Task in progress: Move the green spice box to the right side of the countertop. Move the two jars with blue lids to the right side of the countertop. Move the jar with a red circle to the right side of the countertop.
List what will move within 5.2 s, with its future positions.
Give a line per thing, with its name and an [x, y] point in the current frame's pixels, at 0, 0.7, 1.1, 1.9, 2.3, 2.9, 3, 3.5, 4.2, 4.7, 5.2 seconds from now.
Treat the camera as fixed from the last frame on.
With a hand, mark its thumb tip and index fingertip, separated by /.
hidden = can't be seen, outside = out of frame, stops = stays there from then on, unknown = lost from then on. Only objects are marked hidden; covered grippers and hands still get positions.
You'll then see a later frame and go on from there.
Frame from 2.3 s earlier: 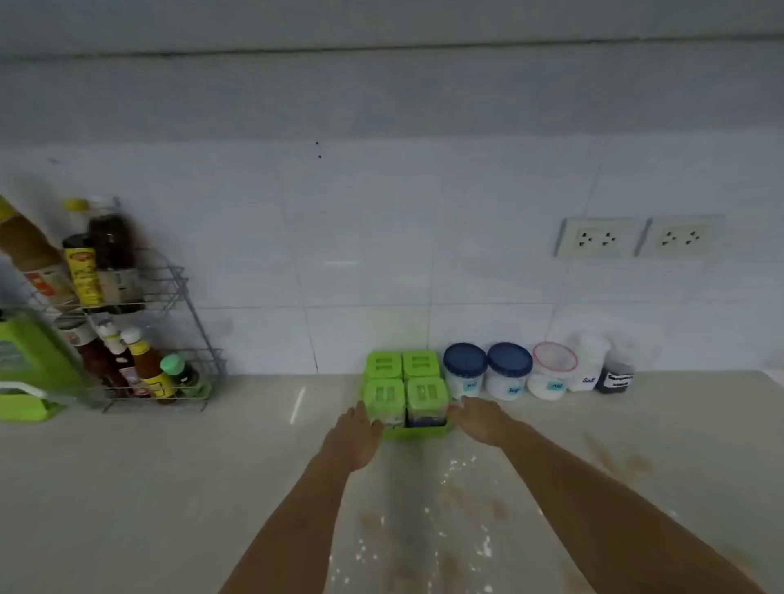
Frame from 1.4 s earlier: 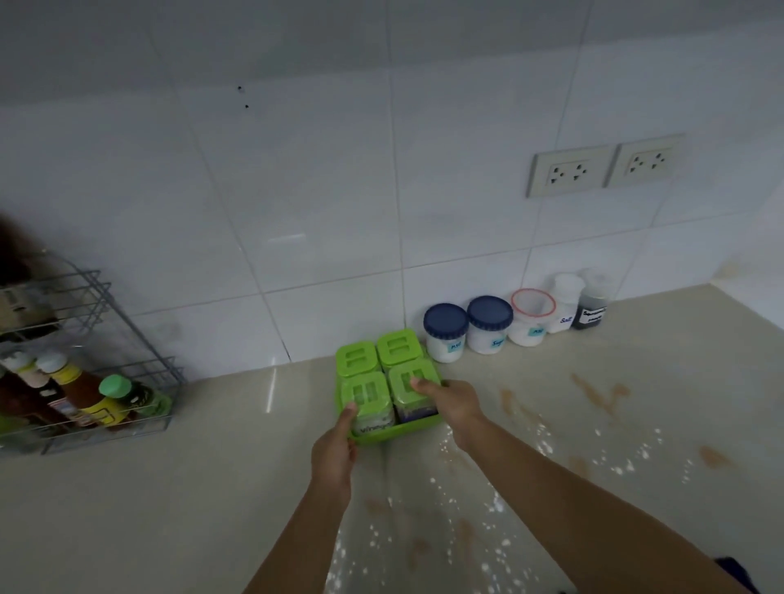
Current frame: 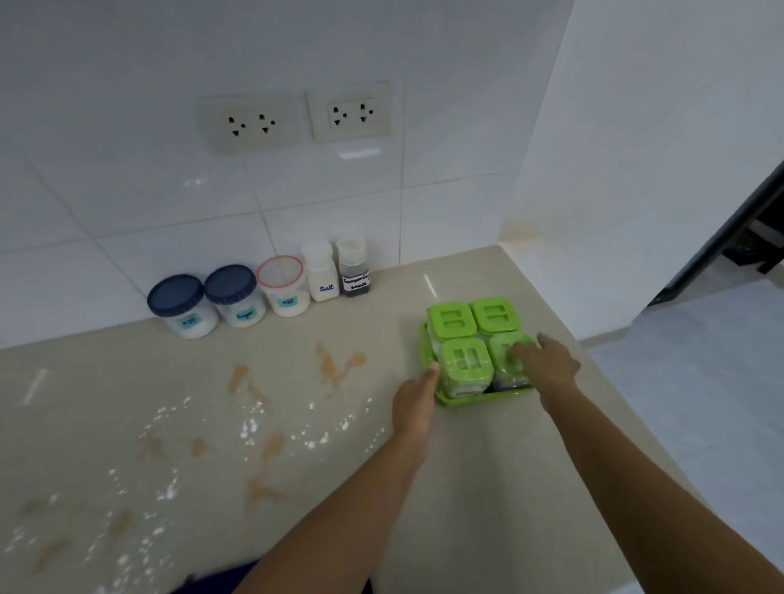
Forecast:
white jar with blue lid: [184, 306] [182, 304] [187, 303] [232, 331] [416, 407] [502, 439] [502, 440] [488, 435] stops
white jar with blue lid: [235, 295] [233, 294] [235, 296] [315, 335] [493, 406] [553, 434] [553, 434] [568, 429] stops
jar with red-rimmed lid: [284, 285] [284, 285] [284, 285] [284, 285] [284, 285] [284, 285] [284, 285] [284, 285] [277, 280] [264, 306] [360, 395]
left hand: [433, 364]/[438, 386] [184, 324]/[149, 305] [198, 312]/[160, 289] [246, 350]/[211, 302] [441, 436]/[403, 371] [530, 479]/[475, 402] [528, 484]/[476, 402] [284, 382]/[267, 346] [220, 345]/[207, 326] [221, 349]/[207, 332] [323, 473]/[305, 434]
right hand: [513, 351]/[530, 343] [228, 314]/[248, 269] [216, 302]/[239, 265] [289, 355]/[320, 296] [486, 434]/[510, 360] [565, 472]/[580, 398] [571, 476]/[581, 395] [383, 363]/[399, 315] [250, 289]/[293, 255] [238, 316]/[277, 269] [328, 421]/[372, 342]

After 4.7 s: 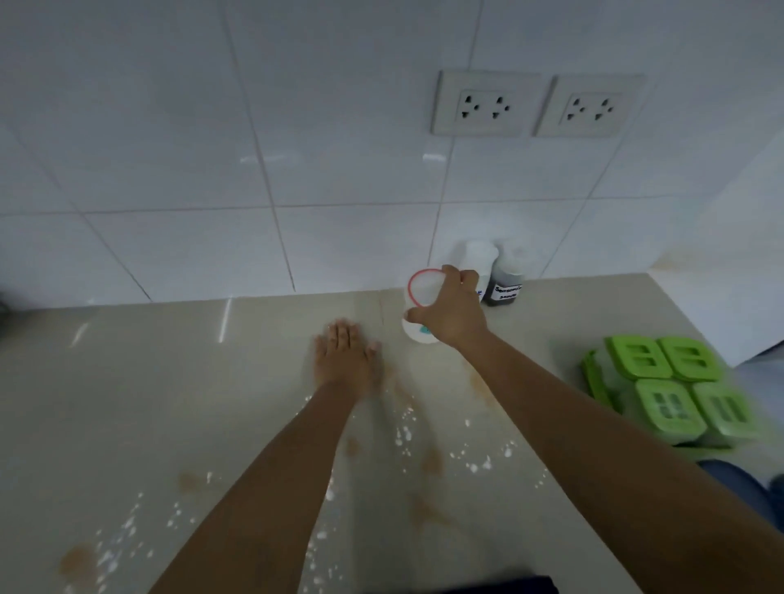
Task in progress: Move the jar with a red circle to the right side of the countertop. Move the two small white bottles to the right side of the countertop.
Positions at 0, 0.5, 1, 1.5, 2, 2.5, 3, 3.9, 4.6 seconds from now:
jar with red-rimmed lid: [425, 305] [589, 434] outside outside outside stops
small white salt bottle: [479, 266] [479, 266] [479, 266] [479, 266] [479, 266] [479, 266] [488, 275] outside outside
small bottle with dark contents: [506, 277] [506, 277] [506, 277] [506, 277] [506, 277] [506, 277] [512, 281] outside outside
left hand: [368, 343]/[349, 321] [515, 512]/[485, 460] outside/[553, 563] outside/[553, 555] [511, 398]/[483, 353] [495, 275]/[477, 235] [502, 275]/[477, 244] outside outside
right hand: [406, 313]/[445, 267] [577, 466]/[618, 379] outside/[753, 575] outside/[755, 538] [569, 400]/[599, 350] [511, 278]/[533, 239] [513, 281]/[532, 260] outside outside

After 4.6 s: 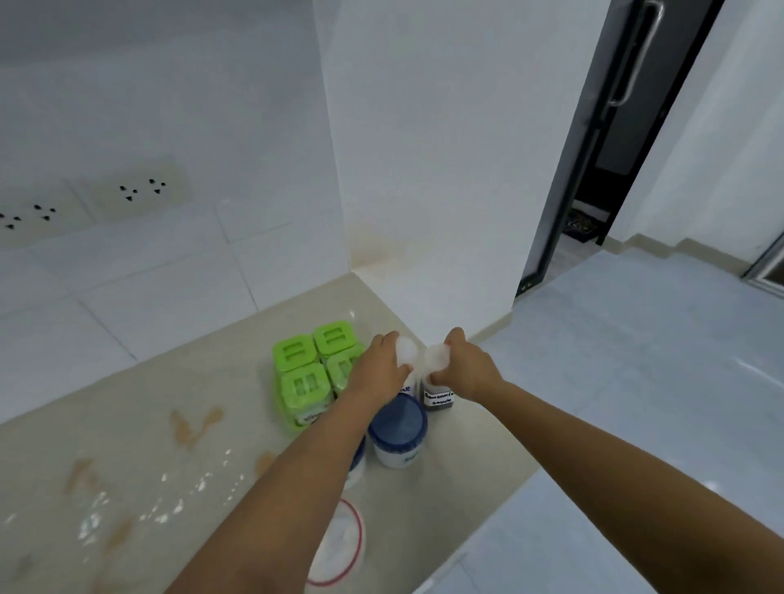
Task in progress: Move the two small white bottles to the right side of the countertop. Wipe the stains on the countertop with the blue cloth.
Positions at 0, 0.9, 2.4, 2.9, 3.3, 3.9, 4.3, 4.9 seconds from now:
small white salt bottle: [407, 364] [353, 419] hidden hidden hidden hidden hidden hidden
small bottle with dark contents: [437, 377] [393, 441] hidden hidden hidden hidden hidden hidden
left hand: [410, 362]/[394, 331] [104, 566]/[89, 521] outside outside outside outside outside outside
right hand: [427, 378]/[450, 352] [158, 539]/[173, 461] outside outside outside outside outside outside

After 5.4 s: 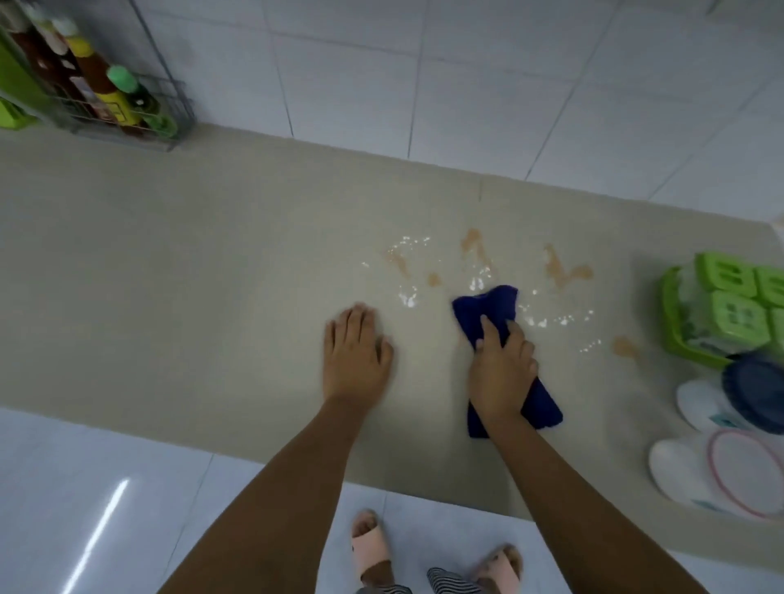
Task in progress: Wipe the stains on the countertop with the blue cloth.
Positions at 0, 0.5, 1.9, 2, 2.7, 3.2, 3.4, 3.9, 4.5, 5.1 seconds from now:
dark blue cloth: [502, 361] [542, 367] [602, 363] [583, 351] [595, 330] [585, 390] [604, 318] [531, 338] [456, 244] [436, 202]
left hand: [382, 342]/[367, 319] [381, 340]/[367, 316] [385, 338]/[365, 307] [385, 339]/[364, 307] [386, 338]/[366, 307] [384, 337]/[354, 302] [383, 337]/[354, 304] [372, 330]/[332, 304] [371, 324]/[329, 301] [369, 322]/[329, 298]
right hand: [483, 350]/[487, 323] [528, 350]/[532, 326] [602, 345]/[611, 327] [569, 334]/[577, 314] [590, 309]/[600, 292] [578, 377]/[577, 352] [605, 301]/[606, 284] [515, 340]/[509, 315] [442, 244]/[433, 225] [423, 198]/[413, 185]

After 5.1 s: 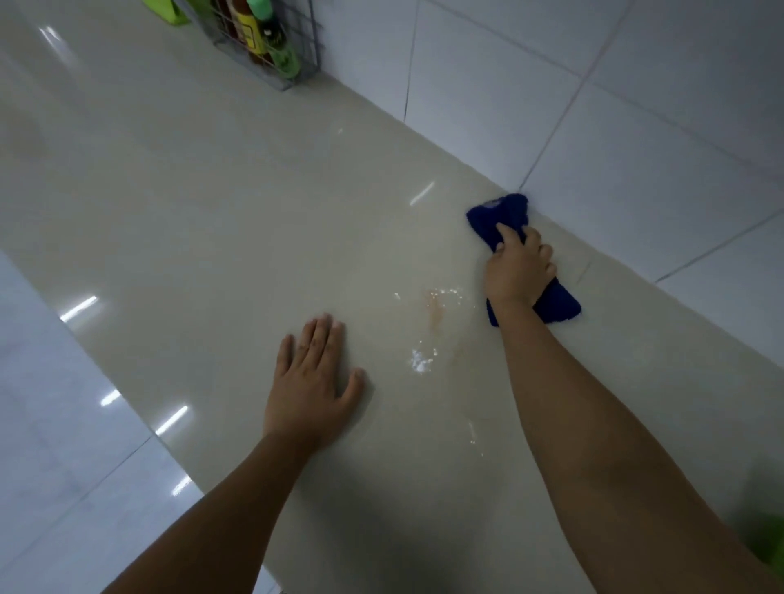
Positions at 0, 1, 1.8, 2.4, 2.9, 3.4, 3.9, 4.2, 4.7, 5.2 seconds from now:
dark blue cloth: [521, 260] [463, 347] [455, 417] [523, 410] [572, 557] [512, 499] [679, 427] [648, 345] [522, 334] [441, 429]
left hand: [358, 367]/[334, 315] [356, 369]/[334, 319] [353, 367]/[334, 321] [349, 374]/[337, 327] [348, 378]/[337, 333] [353, 375]/[341, 328] [356, 372]/[343, 325] [360, 372]/[343, 321] [358, 373]/[343, 321] [350, 368]/[337, 323]
right hand: [507, 249]/[505, 228] [445, 346]/[437, 318] [437, 426]/[443, 388] [519, 414]/[538, 383] [583, 585]/[631, 569] [509, 520]/[537, 482] [692, 422]/[744, 418] [651, 333]/[687, 315] [520, 340]/[534, 303] [394, 467]/[403, 419]

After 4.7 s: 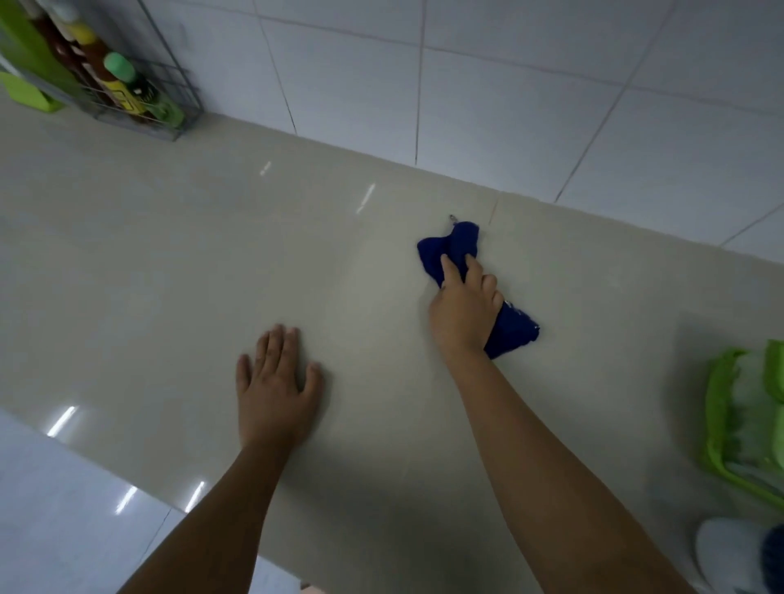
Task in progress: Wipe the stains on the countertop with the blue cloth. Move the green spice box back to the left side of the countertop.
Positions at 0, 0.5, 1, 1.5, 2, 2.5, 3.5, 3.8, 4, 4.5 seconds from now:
green spice box: [750, 416] [750, 416] [750, 416] [750, 416] [750, 416] [750, 416] outside outside stops
dark blue cloth: [473, 289] [397, 420] [415, 439] [351, 518] [421, 569] [426, 505] stops
left hand: [312, 365]/[289, 326] [306, 365]/[283, 329] [197, 433]/[205, 383] [215, 425]/[205, 380] [300, 530]/[305, 442] [417, 489]/[411, 426] outside/[748, 418] outside/[724, 390] outside/[702, 384] outside/[764, 445]
right hand: [451, 289]/[453, 253] [375, 437]/[367, 392] [394, 424]/[413, 391] [325, 552]/[356, 488] outside/[415, 513] [564, 514]/[605, 437] outside outside outside outside

